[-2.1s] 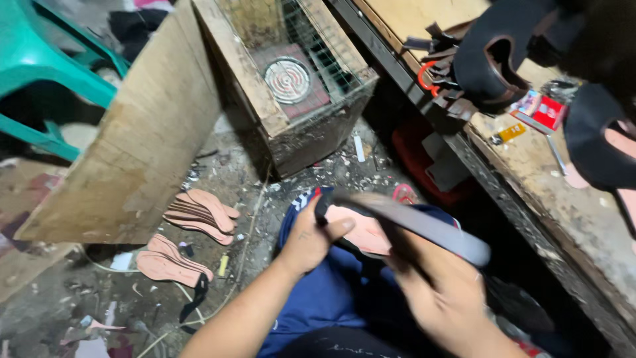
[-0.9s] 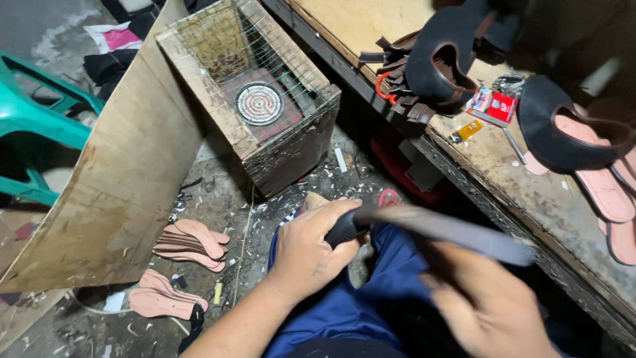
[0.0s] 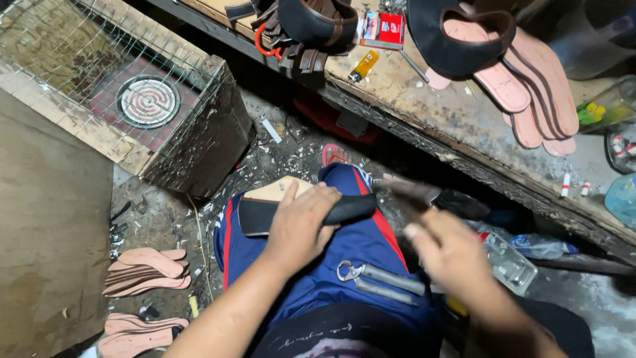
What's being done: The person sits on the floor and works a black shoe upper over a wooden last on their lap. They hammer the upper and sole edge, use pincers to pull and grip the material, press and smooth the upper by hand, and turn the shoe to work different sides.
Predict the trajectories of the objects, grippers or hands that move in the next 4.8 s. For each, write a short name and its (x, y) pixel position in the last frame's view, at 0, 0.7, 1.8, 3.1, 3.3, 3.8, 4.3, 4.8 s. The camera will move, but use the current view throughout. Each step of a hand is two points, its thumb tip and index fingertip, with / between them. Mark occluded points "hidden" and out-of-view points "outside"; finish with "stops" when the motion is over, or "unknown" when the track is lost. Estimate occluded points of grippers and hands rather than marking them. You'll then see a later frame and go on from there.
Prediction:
black shoe upper on wooden last: (306, 209) (236, 210) (249, 213) (245, 218) (255, 235) (280, 263) (269, 246) (255, 256)
wooden-handled hammer with curved metal head: (422, 214) (453, 137) stops
metal pincers with grey handles: (376, 279) (376, 279) hidden (346, 276) (361, 302) (342, 313) stops
left hand: (333, 225)/(338, 192) (241, 228)/(211, 182) (205, 197)/(244, 180) (214, 201)/(238, 182) (236, 226)/(259, 199) (275, 276)/(298, 243) (262, 251)/(261, 223) (244, 232)/(245, 175)
right hand: (412, 230)/(417, 213) (414, 165)/(419, 149) (303, 285)/(300, 244) (353, 285)/(352, 262) (366, 301)/(362, 285) (303, 252)/(290, 221) (289, 228)/(285, 201) (272, 196)/(268, 201)

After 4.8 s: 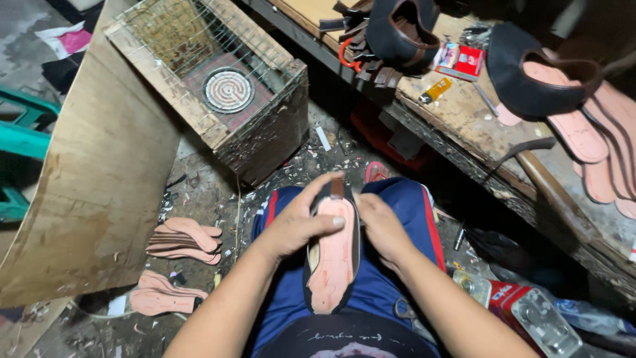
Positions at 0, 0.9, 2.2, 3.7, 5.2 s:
black shoe upper on wooden last: (332, 249) (347, 255) (274, 220) (293, 192) (268, 207)
thin flat metal blade: (485, 97) (485, 97) (486, 87) (315, 208) (468, 117)
left hand: (339, 222)/(343, 172) (365, 239)/(368, 184) (278, 225)/(257, 171) (312, 215)/(285, 154) (287, 225)/(263, 179)
right hand: (354, 197)/(344, 202) (372, 203)/(379, 198) (493, 94)/(498, 89) (337, 230)/(323, 208) (465, 117)/(461, 104)

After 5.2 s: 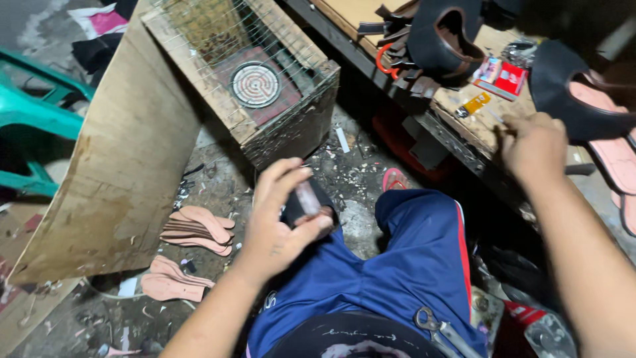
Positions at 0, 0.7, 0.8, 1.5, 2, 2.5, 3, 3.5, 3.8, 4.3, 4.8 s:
black shoe upper on wooden last: (306, 204) (299, 189) (305, 191) (357, 226) (356, 202) (339, 163) (385, 182) (358, 173) (323, 187) (334, 204) (357, 231)
metal pincers with grey handles: (443, 332) (438, 326) (439, 329) (397, 263) (403, 231) (372, 182) (415, 209) (386, 201) (366, 242) (383, 255) (414, 277)
thin flat metal blade: (511, 130) (522, 139) stops
left hand: (323, 223)/(304, 176) (309, 198)/(280, 143) (318, 207)/(293, 152) (367, 241)/(361, 193) (365, 219)/(358, 165) (345, 169)/(335, 118) (383, 206)/(388, 144) (359, 196)/(358, 138) (336, 198)/(326, 143) (342, 230)/(345, 173) (354, 250)/(377, 206)
right hand: (504, 130)/(501, 117) (434, 330)/(452, 319) (429, 341)/(443, 329) (384, 290)/(369, 245) (383, 248)/(384, 236) (356, 197)/(357, 178) (408, 230)/(404, 198) (368, 207)/(377, 182) (357, 249)/(345, 242) (379, 246)/(360, 244) (393, 277)/(387, 282)

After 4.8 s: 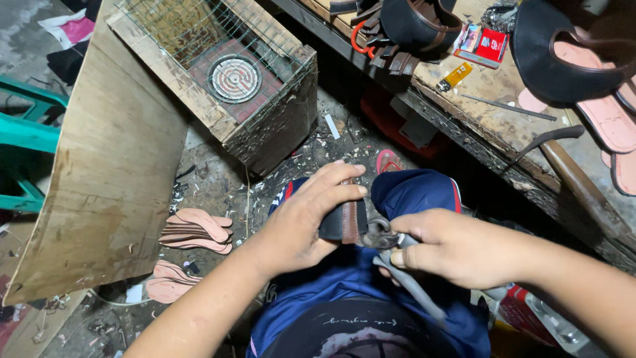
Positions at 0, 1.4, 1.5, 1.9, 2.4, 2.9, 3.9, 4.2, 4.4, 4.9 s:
black shoe upper on wooden last: (344, 219) (339, 175) (338, 178) (301, 177) (315, 243) (323, 243) (323, 243) (331, 248) (327, 234) (345, 216)
metal pincers with grey handles: (399, 261) (377, 208) (372, 210) (355, 230) (410, 300) stops
left hand: (343, 238)/(360, 192) (341, 205)/(353, 150) (340, 204)/(349, 153) (299, 176)/(289, 131) (311, 193)/(314, 173) (324, 187)/(326, 174) (314, 233)/(327, 204) (332, 244)/(338, 216) (331, 222)/(327, 202) (312, 236)/(321, 242)
right hand: (383, 262)/(379, 267) (369, 224)/(372, 204) (360, 219)/(367, 205) (356, 242)/(359, 223) (403, 272)/(403, 256) (336, 183)/(343, 186) (354, 220)/(346, 191) (358, 216)/(347, 191) (369, 207)/(362, 175) (396, 243)/(375, 200)

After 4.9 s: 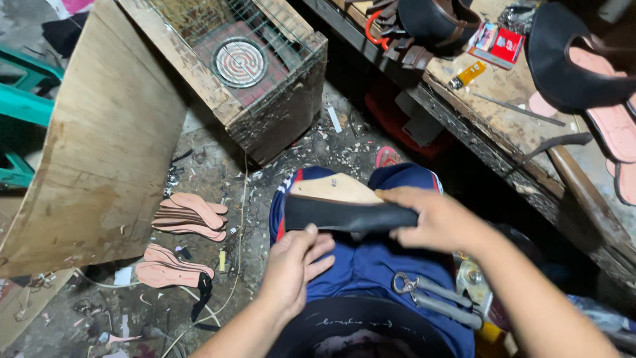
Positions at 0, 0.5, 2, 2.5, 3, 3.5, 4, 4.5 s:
black shoe upper on wooden last: (348, 207) (355, 204) (357, 202) (359, 195) (364, 195) (363, 195) (366, 192) (370, 194)
metal pincers with grey handles: (433, 297) (433, 297) (353, 243) (347, 232) (383, 224) (380, 222) (371, 225) (396, 247)
left hand: (313, 225)/(322, 232) (317, 219)/(316, 194) (319, 230)/(327, 207) (329, 219)/(333, 186) (344, 217)/(349, 184) (339, 215)/(341, 182) (354, 201)/(355, 171) (365, 217)/(367, 180)
right hand: (398, 238)/(379, 193) (409, 291)/(426, 262) (352, 258)/(366, 254) (349, 246)/(360, 239) (388, 238)/(396, 218) (372, 224)/(383, 214) (370, 242)/(386, 227) (394, 235)/(381, 226)

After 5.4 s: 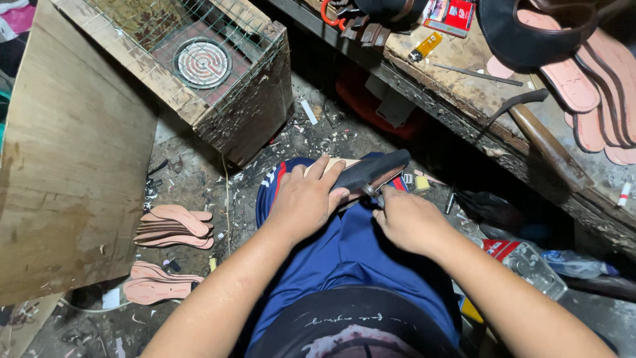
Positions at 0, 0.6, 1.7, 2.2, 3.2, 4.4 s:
wooden-handled hammer with curved metal head: (539, 134) (539, 134) (539, 134) (539, 134) (539, 134) (458, 199)
metal pincers with grey handles: (378, 199) (371, 203) (385, 193) (380, 202) (384, 190) (391, 263)
left hand: (345, 196)/(341, 164) (350, 183)/(343, 158) (356, 182)/(347, 158) (361, 180)/(352, 158) (375, 168)/(354, 162) (367, 189)/(362, 178)
right hand: (375, 215)/(387, 202) (378, 223)/(390, 206) (394, 204)/(391, 179) (397, 215)/(398, 203) (396, 204)/(399, 196) (416, 207)/(424, 196)

